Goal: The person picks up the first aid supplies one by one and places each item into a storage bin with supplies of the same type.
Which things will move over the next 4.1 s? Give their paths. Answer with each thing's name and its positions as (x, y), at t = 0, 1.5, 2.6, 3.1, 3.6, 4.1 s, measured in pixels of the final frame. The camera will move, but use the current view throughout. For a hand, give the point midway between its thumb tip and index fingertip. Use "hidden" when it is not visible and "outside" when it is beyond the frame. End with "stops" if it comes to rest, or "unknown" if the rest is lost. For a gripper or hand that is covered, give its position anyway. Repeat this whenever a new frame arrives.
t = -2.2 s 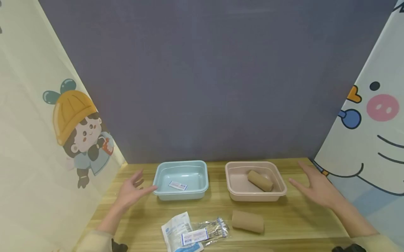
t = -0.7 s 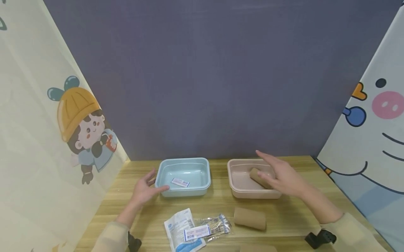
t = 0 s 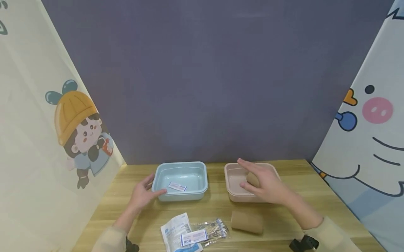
right hand: (243, 173) (215, 196) (202, 219) (198, 223) (195, 228) (194, 233)

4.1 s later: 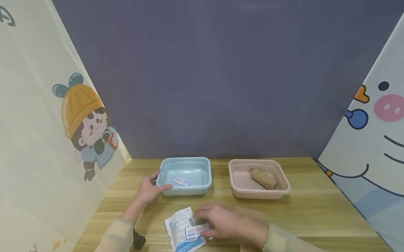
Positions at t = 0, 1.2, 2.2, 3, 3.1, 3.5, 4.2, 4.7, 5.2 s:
small white and blue wrapped adhesive bandage: (198, 231) (197, 232) (197, 230) (201, 219) (202, 218) (203, 214) (206, 206) (209, 200) (211, 196)
right hand: (198, 228) (198, 234) (198, 233) (203, 222) (204, 222) (205, 218) (209, 210) (212, 204) (214, 199)

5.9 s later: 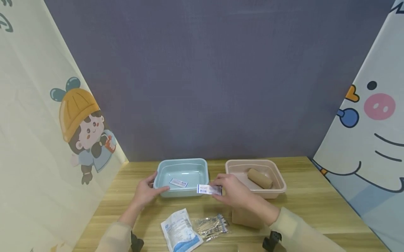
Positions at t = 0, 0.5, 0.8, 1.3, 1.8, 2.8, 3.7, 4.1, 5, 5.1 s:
small white and blue wrapped adhesive bandage: (209, 190) (210, 186) (211, 182) (210, 176) (206, 177) (204, 173) (201, 174) (198, 174) (194, 174) (194, 173)
right hand: (212, 193) (213, 189) (214, 185) (211, 180) (208, 180) (206, 176) (203, 177) (200, 177) (196, 176) (196, 176)

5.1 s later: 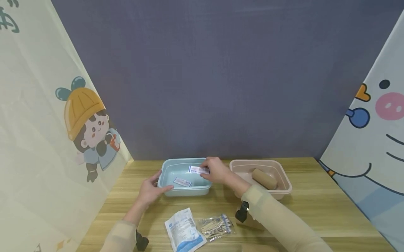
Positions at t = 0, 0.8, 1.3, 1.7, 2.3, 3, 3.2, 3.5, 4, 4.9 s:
small white and blue wrapped adhesive bandage: (199, 170) (196, 172) (195, 173) (194, 175) (193, 175) (191, 176) (192, 177) (191, 177) (194, 183) (194, 183)
right hand: (201, 173) (198, 175) (196, 177) (196, 178) (196, 179) (194, 180) (195, 180) (194, 178) (192, 173) (188, 176)

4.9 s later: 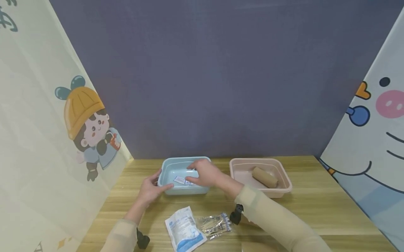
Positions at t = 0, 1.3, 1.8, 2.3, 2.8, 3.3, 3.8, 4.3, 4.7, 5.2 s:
right hand: (187, 175) (183, 193) (181, 206) (181, 216) (180, 225) (180, 230) (180, 228) (173, 238) (173, 241) (170, 244)

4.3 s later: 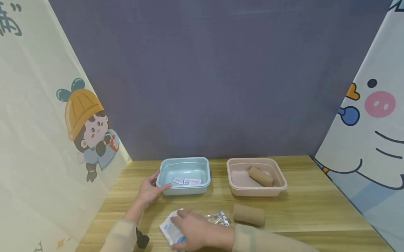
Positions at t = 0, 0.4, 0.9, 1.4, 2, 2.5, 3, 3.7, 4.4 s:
white and blue medical supply pouch: (181, 230) (180, 235) (181, 235) (182, 230) (190, 220) (192, 214) (193, 206) (197, 191) (198, 181)
right hand: (172, 236) (172, 240) (169, 242) (172, 235) (181, 221) (183, 215) (186, 206) (189, 190) (192, 181)

